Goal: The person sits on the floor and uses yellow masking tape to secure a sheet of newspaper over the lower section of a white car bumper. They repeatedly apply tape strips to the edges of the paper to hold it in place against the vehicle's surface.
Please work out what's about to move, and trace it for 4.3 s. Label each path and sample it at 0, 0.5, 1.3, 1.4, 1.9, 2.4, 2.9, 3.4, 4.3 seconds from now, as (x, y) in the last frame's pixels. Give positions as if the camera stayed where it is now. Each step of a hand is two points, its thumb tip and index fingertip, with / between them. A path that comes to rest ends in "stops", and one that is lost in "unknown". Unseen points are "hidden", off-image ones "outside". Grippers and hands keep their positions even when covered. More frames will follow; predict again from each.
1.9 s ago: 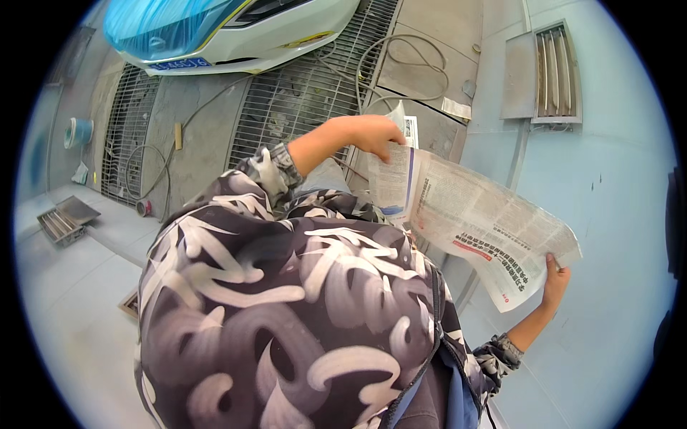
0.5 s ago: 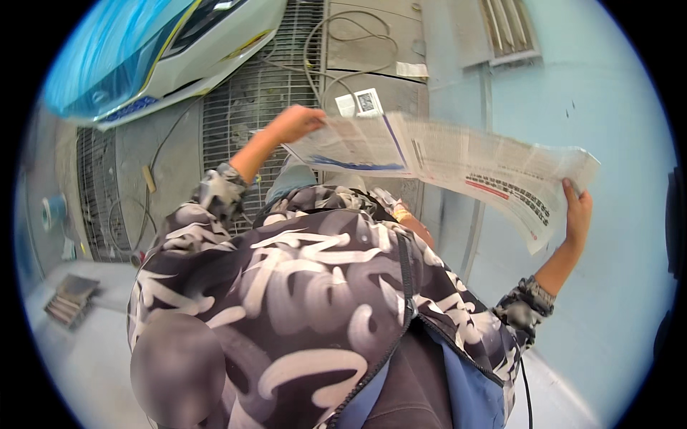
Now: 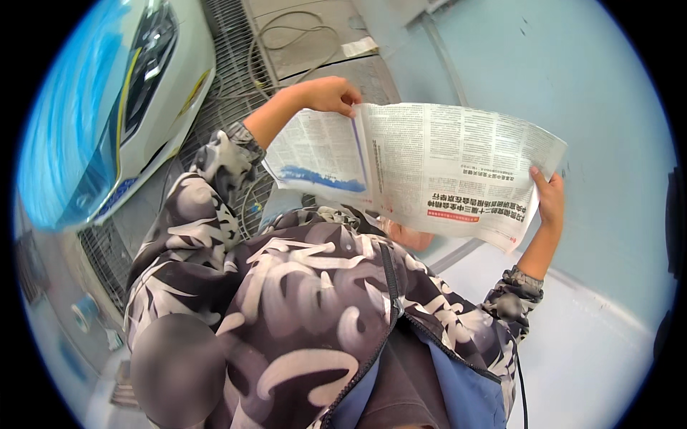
newspaper sheet with red headline: (440, 166) (484, 185) (436, 131) (431, 127) (465, 137) (490, 156) (503, 170) (542, 175) (519, 130)
newspaper sheet with blue picture: (317, 152) (379, 143) (337, 107) (330, 105) (352, 82) (337, 55) (371, 45) (482, 91) hidden
left hand: (352, 115)/(355, 108) (436, 102)/(422, 106) (384, 54)/(376, 59) (375, 50)/(368, 56) (334, 15)/(331, 23) (296, 18)/(296, 25) (367, 49)/(366, 52) (495, 87)/(493, 89) (514, 100)/(511, 99)
right hand: (533, 166)/(528, 164) (554, 215)/(547, 215) (512, 155)/(507, 156) (506, 151)/(502, 153) (514, 176)/(510, 175) (523, 203)/(519, 203) (528, 211)/(524, 213) (557, 213)/(552, 212) (529, 168)/(528, 170)

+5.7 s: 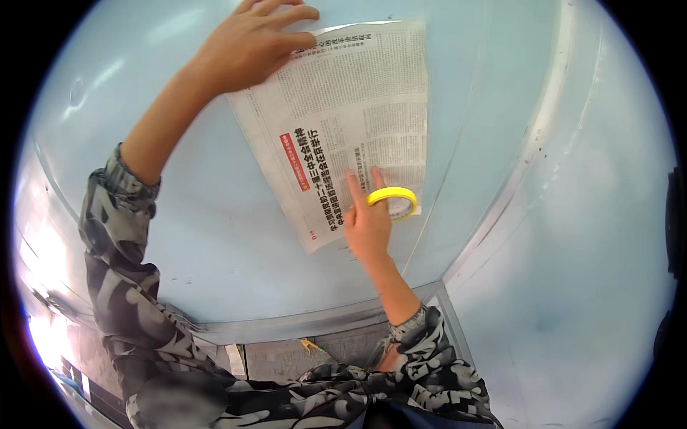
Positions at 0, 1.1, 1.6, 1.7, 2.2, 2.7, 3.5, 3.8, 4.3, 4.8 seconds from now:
newspaper sheet with red headline: (343, 129) (387, 48) (416, 53) (420, 53) (423, 66) (426, 71) (437, 108) (438, 121) (440, 137) (441, 160)
yellow masking tape roll: (392, 204) (466, 16) (485, 35) (481, 53) (474, 68) (475, 72) (487, 139) (478, 168) (480, 181) (468, 219)
left hand: (299, 45)/(308, 38) (451, 14)/(456, 6) outside outside (452, 2)/outside (457, 7)/(456, 3) (457, 82)/(470, 63) (464, 101)/(478, 84) (458, 176)/(473, 157) (452, 200)/(471, 183)
right hand: (359, 206)/(353, 174) (439, 28)/(434, 31) (466, 50)/(466, 25) (463, 66)/(466, 41) (456, 77)/(460, 52) (454, 74)/(458, 54) (474, 152)/(479, 136) (465, 177)/(469, 160) (468, 188)/(472, 170) (466, 218)/(466, 217)

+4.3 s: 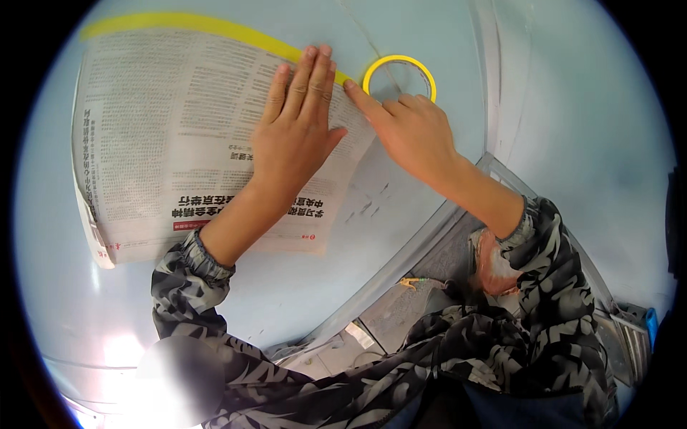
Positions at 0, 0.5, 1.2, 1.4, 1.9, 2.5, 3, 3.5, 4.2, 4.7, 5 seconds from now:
newspaper sheet with red headline: (220, 139) (282, 140) (380, 236) (433, 240) (544, 303) (617, 278) (632, 352) (598, 387) (592, 378) (576, 376) (574, 378)
yellow masking tape roll: (399, 86) (451, 133) (481, 225) (517, 246) (572, 283) (582, 374) (600, 375) (611, 369) (585, 394) (556, 391) (555, 393)
left hand: (342, 127)/(327, 67) (389, 147)/(393, 95) (453, 206)/(460, 199) (483, 214)/(480, 209) (574, 267)/(569, 266) (658, 274)/(657, 272) (638, 355)/(639, 355) (603, 376)/(603, 375) (586, 388)/(585, 390) (567, 394)/(560, 401) (567, 393)/(563, 394)
right hand: (386, 121)/(356, 89) (446, 138)/(446, 131) (475, 221)/(472, 218) (501, 235)/(497, 231) (572, 286)/(571, 281) (582, 377)/(586, 368) (602, 368)/(607, 365) (619, 361)/(622, 353) (588, 395)/(584, 401) (564, 392)/(560, 396) (560, 399)/(556, 403)

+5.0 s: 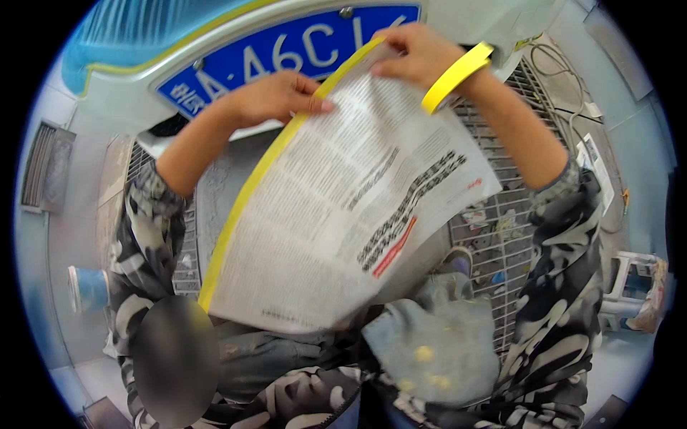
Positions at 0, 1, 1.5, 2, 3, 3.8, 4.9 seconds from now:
newspaper sheet with red headline: (343, 193) (309, 160) (235, 121) (408, 85) (338, 60) (306, 63) (299, 70)
yellow masking tape roll: (457, 78) (571, 97) (520, 68) (555, 141) (488, 80) (464, 89) (463, 97)
left hand: (339, 109)/(329, 109) (118, 146)/(121, 137) (99, 160)/(101, 150) (234, 33)/(234, 28) (203, 48)/(204, 50) (203, 51)/(205, 56) (200, 58)/(200, 63)
right hand: (375, 62)/(374, 46) outside outside (514, 54)/(502, 52) (456, 5)/(454, 1) (438, 13)/(434, 13) (441, 19)/(440, 17)

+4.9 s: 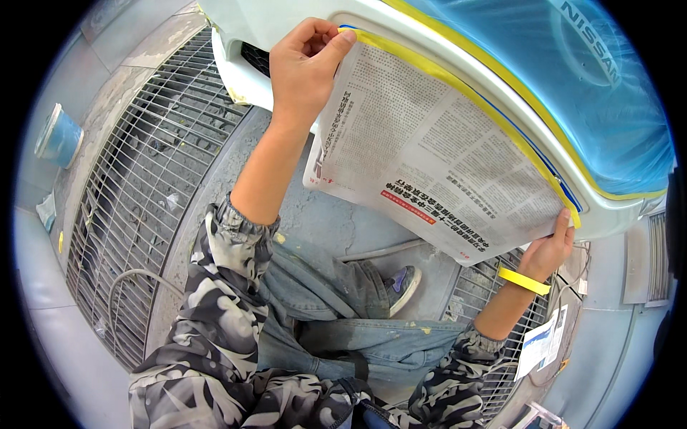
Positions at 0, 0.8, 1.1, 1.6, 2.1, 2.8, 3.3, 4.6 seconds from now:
newspaper sheet with red headline: (435, 156) (432, 158) (434, 153) (453, 162) (472, 172) (478, 178) (480, 173) (503, 188)
yellow masking tape roll: (524, 281) (521, 284) (520, 285) (530, 280) (538, 283) (544, 283) (541, 286) (545, 332)
left hand: (352, 37)/(343, 40) (347, 33)/(332, 41) (336, 33)/(330, 31) (391, 71)/(419, 55) (428, 89)/(459, 71) (434, 98)/(459, 72) (423, 91)/(447, 69) (413, 91)/(438, 65)
right hand: (566, 211)/(564, 201) (566, 213)/(562, 203) (566, 213)/(562, 203) (571, 208)/(566, 196) (576, 210)/(571, 200) (583, 210)/(579, 200) (579, 214)/(575, 204) (613, 278)/(610, 262)

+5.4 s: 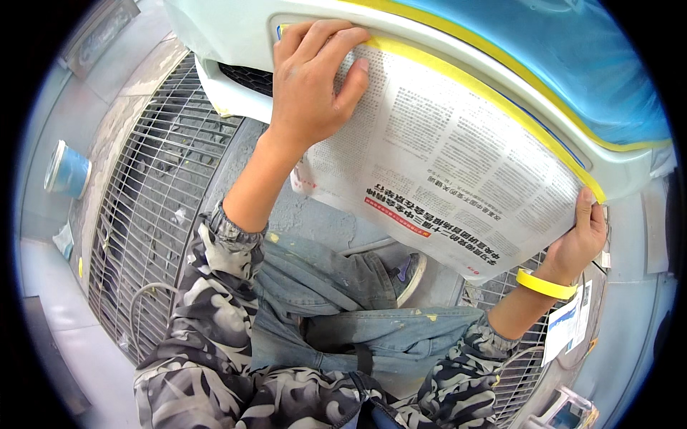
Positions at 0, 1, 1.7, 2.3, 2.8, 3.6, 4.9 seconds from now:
newspaper sheet with red headline: (440, 156) (460, 150) (446, 134) (458, 138) (478, 143) (495, 145) (514, 155)
yellow masking tape roll: (546, 284) (552, 286) (545, 255) (549, 255) (551, 251) (556, 248) (560, 245)
left hand: (353, 62)/(362, 39) (378, 86)/(397, 53) (393, 103)/(408, 52) (434, 116)/(460, 67) (471, 134)/(511, 98) (533, 167)/(569, 138) (565, 182)/(596, 167)
right hand: (587, 192)/(580, 179) (593, 191)/(590, 181) (574, 165)/(571, 158) (578, 167)/(575, 159) (581, 163)/(576, 157) (582, 162)/(572, 165) (575, 167)/(563, 166)

